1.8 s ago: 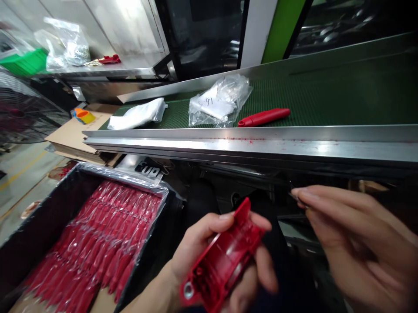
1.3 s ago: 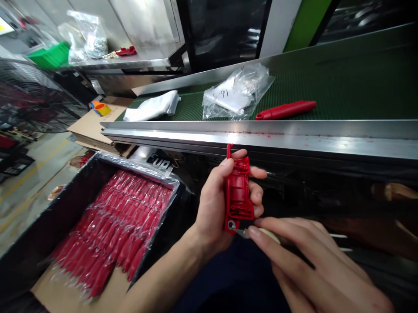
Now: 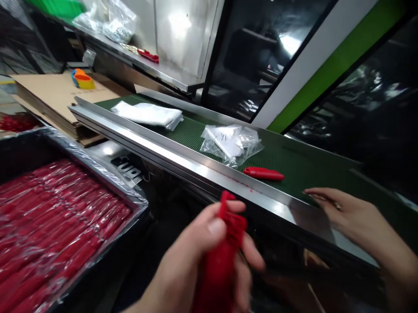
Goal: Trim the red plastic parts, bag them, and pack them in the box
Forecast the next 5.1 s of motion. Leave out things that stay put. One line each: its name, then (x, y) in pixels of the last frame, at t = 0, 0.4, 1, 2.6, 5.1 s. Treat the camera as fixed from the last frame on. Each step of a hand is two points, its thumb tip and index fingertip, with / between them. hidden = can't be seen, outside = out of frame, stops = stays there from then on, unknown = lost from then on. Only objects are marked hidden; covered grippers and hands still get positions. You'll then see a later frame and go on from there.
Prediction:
red plastic handle part: (221, 256) (218, 241) (176, 244) hidden hidden
trimming knife: (325, 201) hidden hidden (308, 193) (308, 193)
small clear plastic sleeve: hidden hidden (238, 140) (215, 221) hidden
left hand: (224, 213)/(248, 210) (224, 251)/(244, 230) (183, 226)/(193, 213) (197, 218)/(192, 220) unknown
right hand: (316, 197)/(308, 195) (235, 154)/(235, 153) (237, 140)/(241, 145) unknown

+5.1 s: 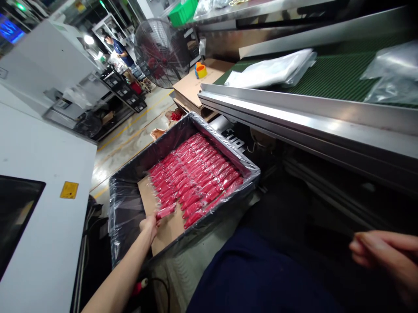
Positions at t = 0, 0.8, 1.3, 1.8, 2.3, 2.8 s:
red plastic handle part: hidden hidden hidden hidden outside (408, 236)

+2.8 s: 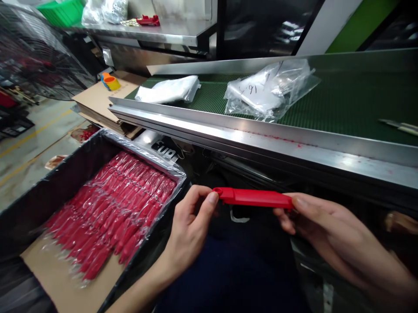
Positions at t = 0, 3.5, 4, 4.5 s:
red plastic handle part: (253, 197) (233, 212) (254, 213) hidden
small clear plastic sleeve: hidden (258, 209) (256, 196) (254, 189)
left hand: (214, 194)/(217, 202) (241, 208)/(237, 193) (235, 204)/(244, 183) (232, 186)/(234, 188)
right hand: (294, 201)/(273, 208) (278, 200)/(264, 202) unknown

